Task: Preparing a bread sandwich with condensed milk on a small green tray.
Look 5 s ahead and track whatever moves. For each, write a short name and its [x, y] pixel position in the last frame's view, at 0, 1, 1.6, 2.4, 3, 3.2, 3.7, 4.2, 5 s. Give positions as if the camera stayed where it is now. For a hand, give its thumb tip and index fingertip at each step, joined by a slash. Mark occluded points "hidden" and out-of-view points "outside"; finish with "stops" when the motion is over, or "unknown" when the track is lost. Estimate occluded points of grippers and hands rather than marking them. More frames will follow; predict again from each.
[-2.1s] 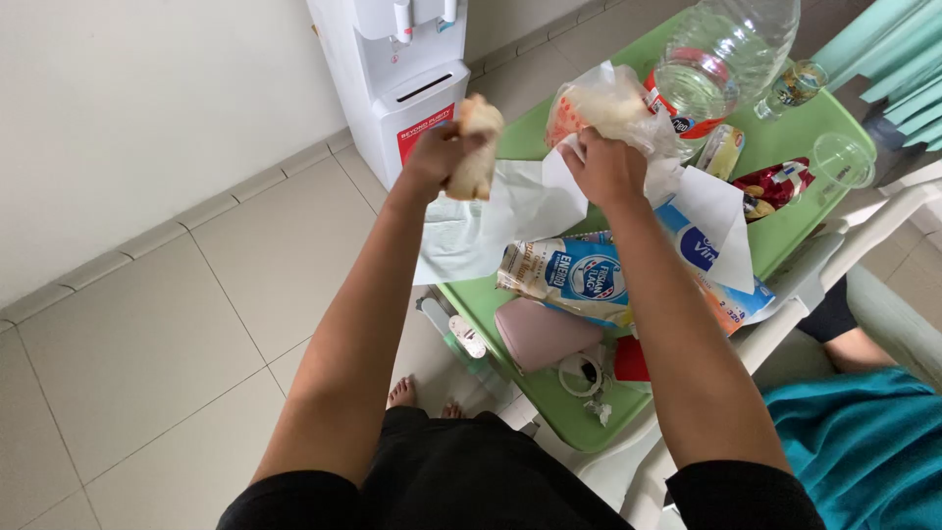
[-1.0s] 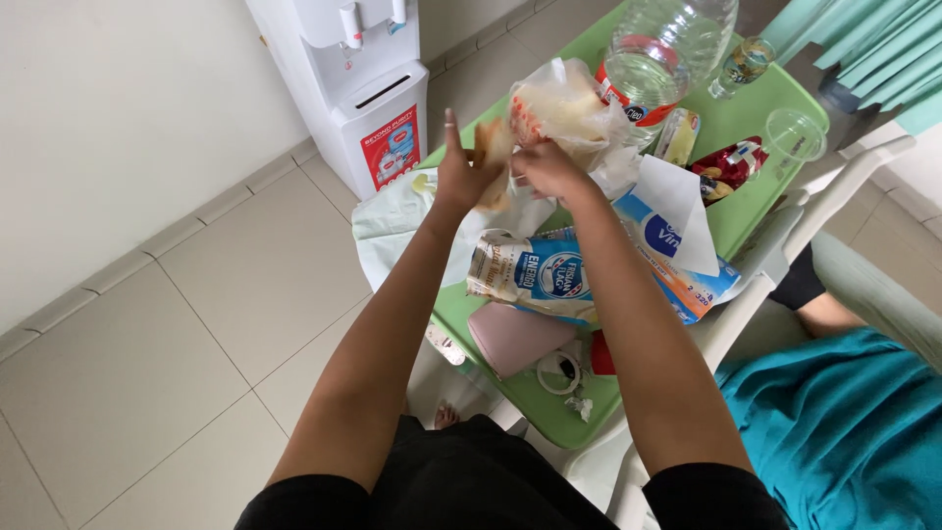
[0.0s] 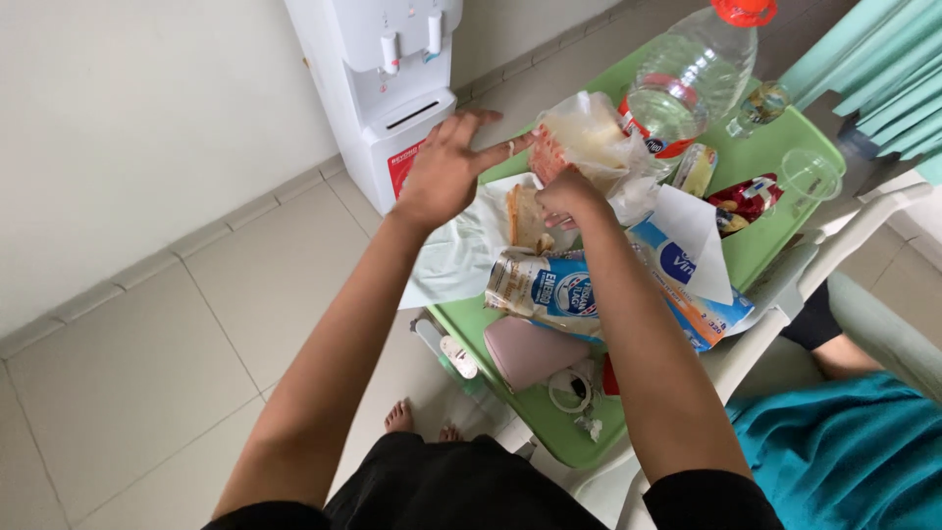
white tissue sheet: [508, 203] [541, 190] stops
slice of white bread: hidden hidden hidden [582, 128] [627, 78] [629, 30] [511, 73] [503, 98] [481, 119]
left hand: [464, 169]/[528, 145] [491, 132]/[519, 119] [577, 156]/[560, 76] [546, 135]/[513, 89] [541, 133]/[518, 72] [503, 120]/[519, 47] [486, 87]/[482, 95] [458, 136]/[449, 125] [443, 164]/[446, 146]
right hand: [540, 202]/[544, 205] [574, 163]/[595, 149] [574, 160]/[581, 131] [585, 151]/[580, 136] [641, 78]/[645, 68] [646, 24]/[651, 24] [521, 65]/[534, 56] [541, 80]/[537, 77] [520, 102]/[514, 99]

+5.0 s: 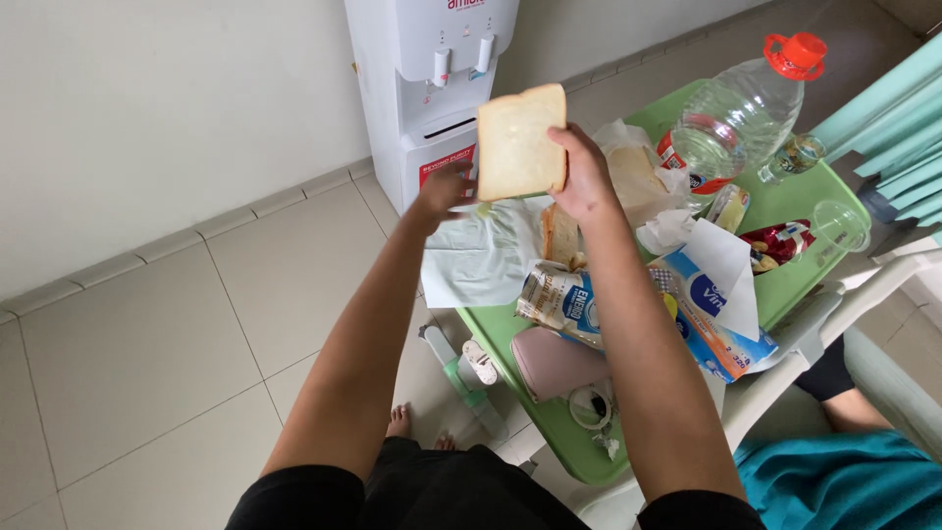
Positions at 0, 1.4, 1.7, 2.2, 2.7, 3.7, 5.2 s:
slice of white bread: [521, 143] [488, 250] stops
condensed milk pouch: [567, 306] [567, 306] [605, 306] [593, 282] [476, 135] [437, 133] [425, 193]
small white screw cap: hidden hidden [647, 354] [648, 317] [536, 99] [476, 78] [549, 300]
left hand: [469, 181]/[473, 165] [572, 242]/[564, 232] [620, 294]/[616, 275] [614, 263]/[607, 247] [453, 97]/[466, 83] [422, 97]/[432, 103] [443, 186]/[428, 171]
right hand: [554, 131]/[547, 127] [618, 216]/[640, 216] [661, 264]/[679, 275] [638, 250]/[643, 257] [494, 105]/[531, 77] [481, 80]/[485, 76] [397, 238]/[400, 224]

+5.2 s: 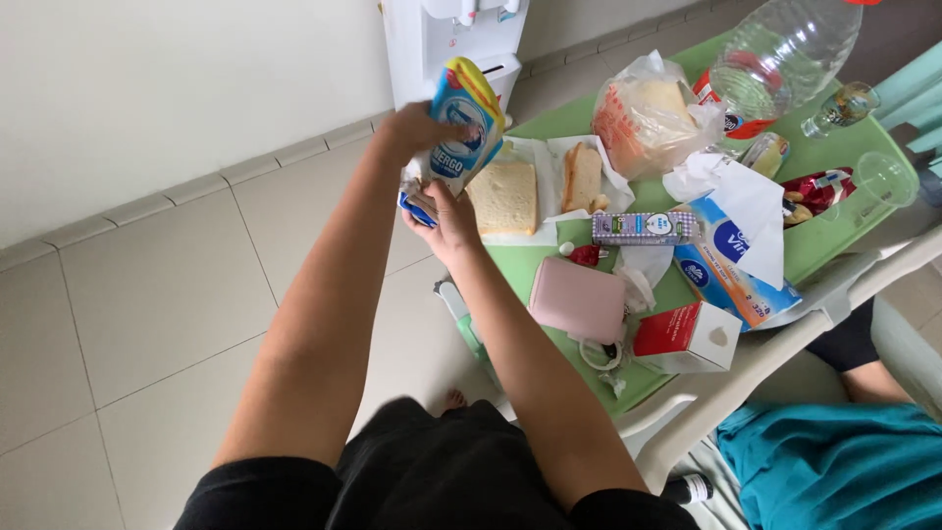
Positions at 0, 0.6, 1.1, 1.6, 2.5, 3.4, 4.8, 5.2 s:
condensed milk pouch: [455, 140] [468, 158] [471, 153] [471, 159] [468, 172] [472, 190] [440, 171] [445, 169]
left hand: [472, 136]/[457, 122] [461, 178]/[456, 145] [465, 167]/[460, 141] [469, 168]/[459, 142] [462, 180]/[452, 158] [471, 199]/[462, 175] [444, 179]/[437, 165] [449, 179]/[443, 163]
right hand: [424, 188]/[427, 175] [445, 192]/[445, 182] [484, 172]/[458, 167] [489, 171]/[467, 165] [483, 182]/[463, 177] [490, 200]/[470, 196] [528, 169]/[534, 155] [530, 164]/[530, 155]

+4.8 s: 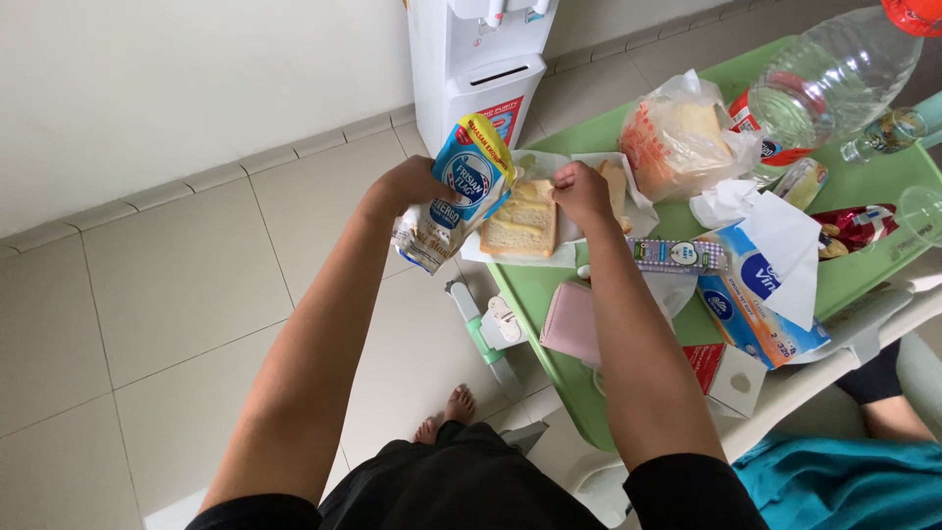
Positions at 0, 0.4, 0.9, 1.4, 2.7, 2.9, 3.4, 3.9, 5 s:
condensed milk pouch: [456, 191] [462, 190] [458, 203] [458, 204] [443, 221] [441, 218] [463, 213] [491, 201] [481, 173]
small white screw cap: [583, 271] [583, 271] [583, 271] [583, 271] [583, 271] [583, 271] [583, 271] [599, 275] [586, 147]
left hand: [460, 202]/[454, 185] [465, 202]/[460, 183] [455, 213]/[453, 188] [457, 214]/[455, 188] [439, 233]/[440, 205] [433, 232]/[437, 203] [457, 224]/[455, 200] [482, 214]/[479, 184] [480, 189]/[485, 172]
right hand: [550, 191]/[558, 177] [553, 189]/[553, 179] [561, 190]/[563, 182] [560, 193]/[562, 185] [551, 190]/[553, 182] [552, 188]/[554, 180] [573, 190]/[572, 179] [597, 275]/[619, 276] [593, 151]/[593, 128]

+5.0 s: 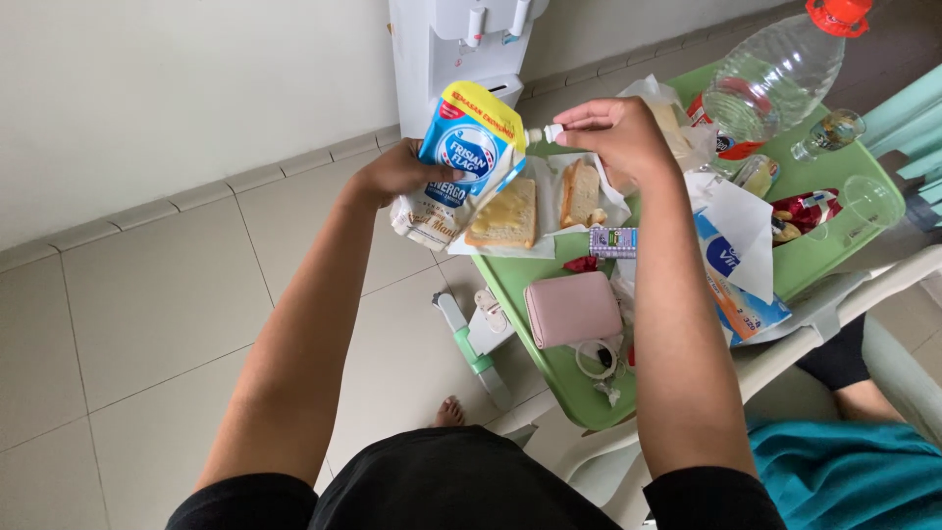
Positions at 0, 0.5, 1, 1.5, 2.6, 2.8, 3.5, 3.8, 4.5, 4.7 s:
condensed milk pouch: [461, 165] [466, 155] [469, 154] [468, 156] [465, 157] [465, 154] [467, 120] [458, 109] [472, 122] [491, 132]
small white screw cap: [553, 132] [554, 117] [555, 115] [555, 118] [558, 120] [562, 138] [499, 181] [527, 159] [591, 110] [605, 87]
left hand: [460, 178]/[464, 165] [464, 169]/[466, 158] [465, 170]/[469, 157] [466, 170]/[470, 157] [463, 170]/[466, 158] [463, 166]/[465, 155] [467, 132]/[466, 123] [463, 117]/[461, 105] [470, 134]/[472, 127] [490, 149]/[493, 136]
right hand: [561, 140]/[560, 120] [560, 128]/[559, 107] [562, 124]/[560, 102] [564, 125]/[558, 103] [569, 116]/[559, 95] [561, 147]/[543, 116] [503, 183]/[483, 94] [507, 187]/[512, 85] [601, 117]/[608, 42] [611, 93]/[650, 15]

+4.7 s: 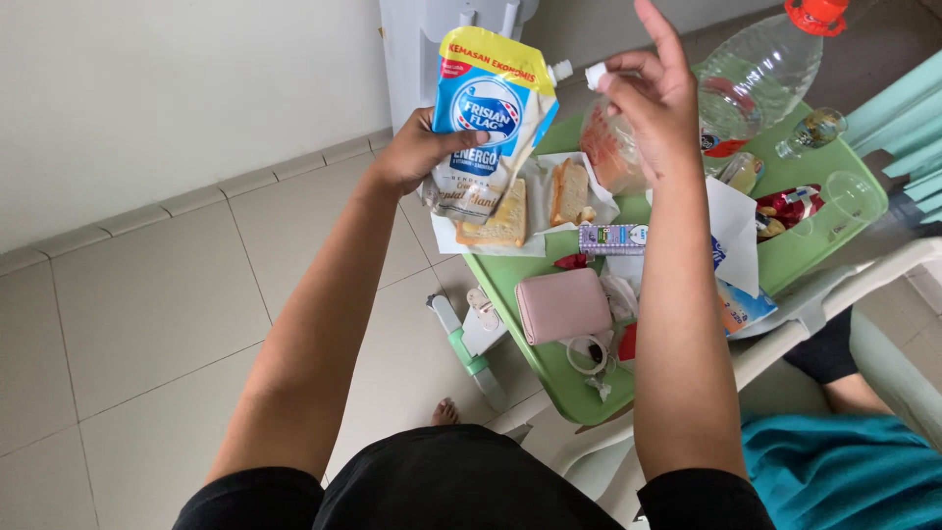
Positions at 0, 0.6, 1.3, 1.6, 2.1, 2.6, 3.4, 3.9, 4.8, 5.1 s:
condensed milk pouch: [484, 124] [492, 129] [495, 140] [504, 132] [506, 111] [626, 133] [718, 259] [705, 257] [704, 265] [706, 272]
small white screw cap: [598, 77] [579, 84] [574, 104] [583, 105] [582, 59] [721, 71] [814, 247] [792, 236] hidden hidden
left hand: [483, 141]/[486, 129] [488, 147]/[494, 134] [491, 156]/[498, 140] [506, 148]/[511, 130] [505, 122]/[507, 119] [609, 123]/[614, 112] [710, 238]/[708, 234] [699, 239]/[697, 209] [653, 171]/[665, 166] [626, 210]/[634, 207]
right hand: [604, 82]/[642, 3] [589, 94]/[611, 13] [576, 82]/[576, 64] [578, 86]/[579, 62] [571, 52]/[551, 64] [678, 99]/[672, 92] [771, 250]/[796, 233] [761, 249]/[793, 241] [773, 237]/[773, 227] [765, 223]/[770, 220]

